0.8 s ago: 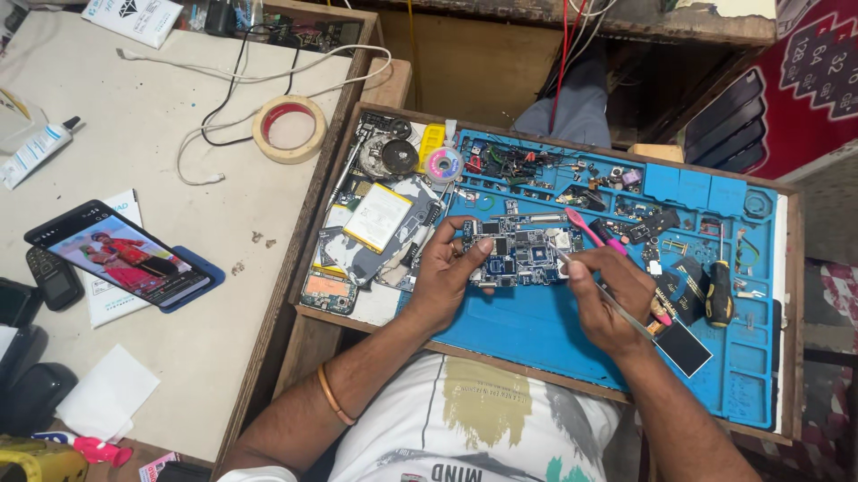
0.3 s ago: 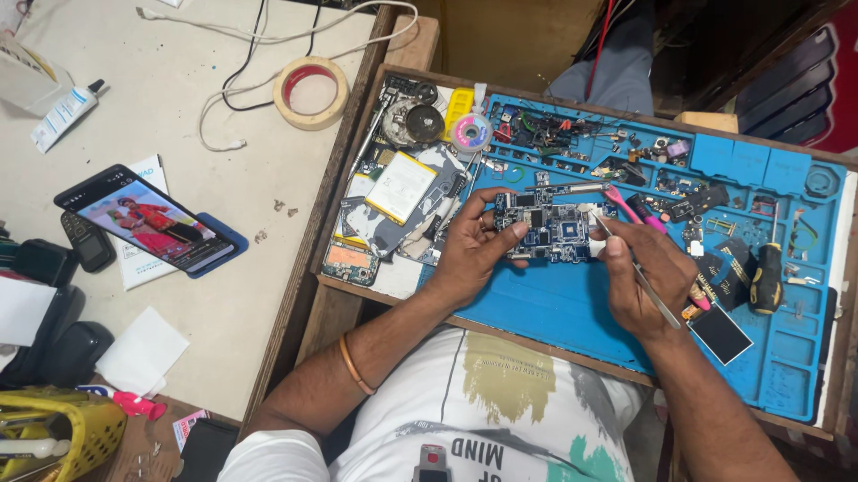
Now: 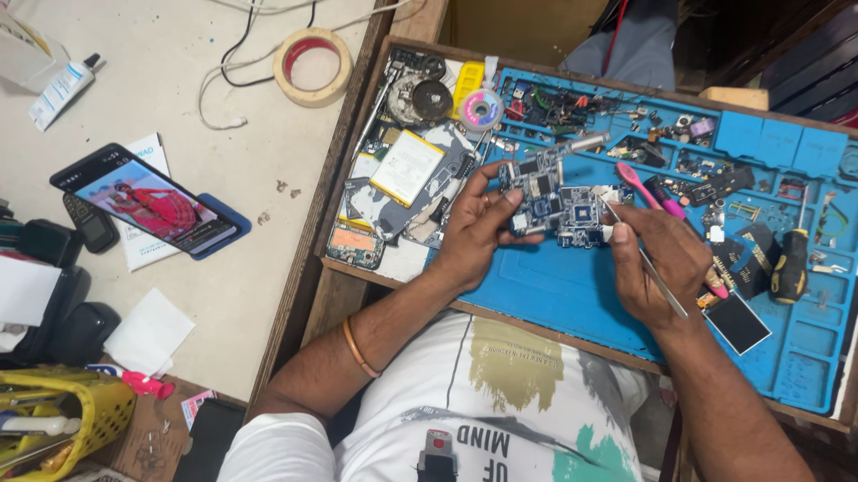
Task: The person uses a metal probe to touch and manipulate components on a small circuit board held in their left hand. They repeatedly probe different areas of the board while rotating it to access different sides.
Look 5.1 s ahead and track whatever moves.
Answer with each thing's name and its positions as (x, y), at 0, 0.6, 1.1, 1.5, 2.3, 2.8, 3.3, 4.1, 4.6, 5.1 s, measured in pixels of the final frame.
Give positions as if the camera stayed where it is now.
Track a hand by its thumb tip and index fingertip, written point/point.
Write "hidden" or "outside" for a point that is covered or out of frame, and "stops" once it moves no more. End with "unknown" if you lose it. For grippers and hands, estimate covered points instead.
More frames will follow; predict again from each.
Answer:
blue circuit board: (536, 187) (539, 190) (538, 191) (532, 186) (535, 189) (542, 189) (547, 196) (546, 199) stops
metal tweezers probe: (648, 262) (643, 266) (701, 352) (673, 321) (629, 272) (609, 271) (610, 267) (613, 273) (607, 270) (589, 269)
left hand: (516, 195)/(516, 165) (514, 193)/(519, 165) (522, 191)/(527, 163) (530, 207)/(514, 160) (531, 213)/(511, 160) (535, 217)/(516, 151) (539, 224)/(523, 155) (537, 225)/(521, 160) stops
right hand: (620, 220)/(615, 205) (617, 218)/(613, 207) (679, 292)/(665, 260) outside/(664, 448) (604, 234)/(590, 205) (575, 243)/(575, 223) (574, 239)/(580, 228) (571, 246)/(574, 236) (571, 243)/(573, 231) (562, 247)/(564, 237)

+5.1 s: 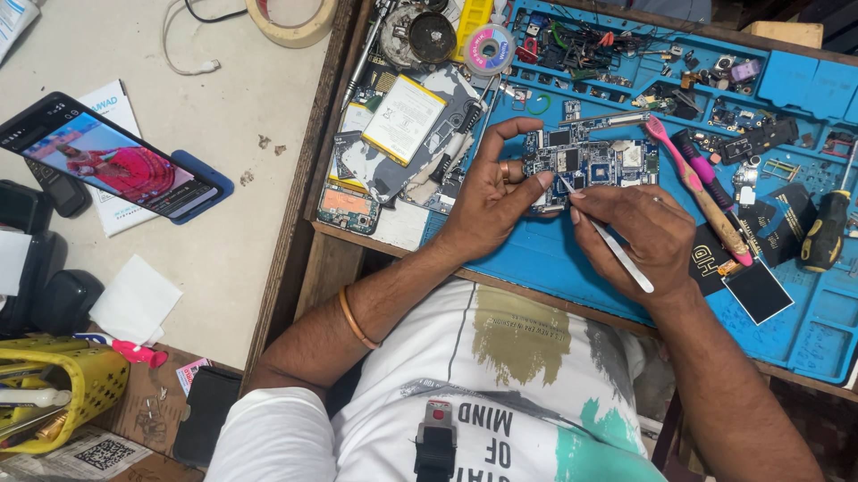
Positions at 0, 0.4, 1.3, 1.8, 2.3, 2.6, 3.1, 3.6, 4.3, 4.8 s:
blue circuit board: (558, 162) (555, 160) (554, 167) (559, 175) (563, 177) (562, 180) (575, 169) (582, 168) (593, 151) (595, 149)
metal tweezers probe: (606, 237) (614, 230) (627, 230) (642, 230) (637, 235) (641, 230) (618, 243) (605, 245) (676, 189) (674, 183)
left hand: (546, 179)/(536, 124) (545, 177)/(537, 120) (547, 178)/(536, 131) (553, 189)/(545, 142) (559, 195)/(559, 154) (557, 197)/(560, 154) (558, 200)/(561, 127) (557, 200)/(564, 136) (576, 166)/(588, 102) (583, 162)/(597, 90)
right hand: (575, 212)/(579, 200) (582, 207)/(585, 194) (592, 203)/(599, 197) (599, 197)/(609, 194) (595, 205)/(601, 197) (599, 199)/(607, 193) (586, 204)/(591, 197) (581, 211)/(586, 206) (627, 159)/(612, 153) (620, 158)/(605, 153)

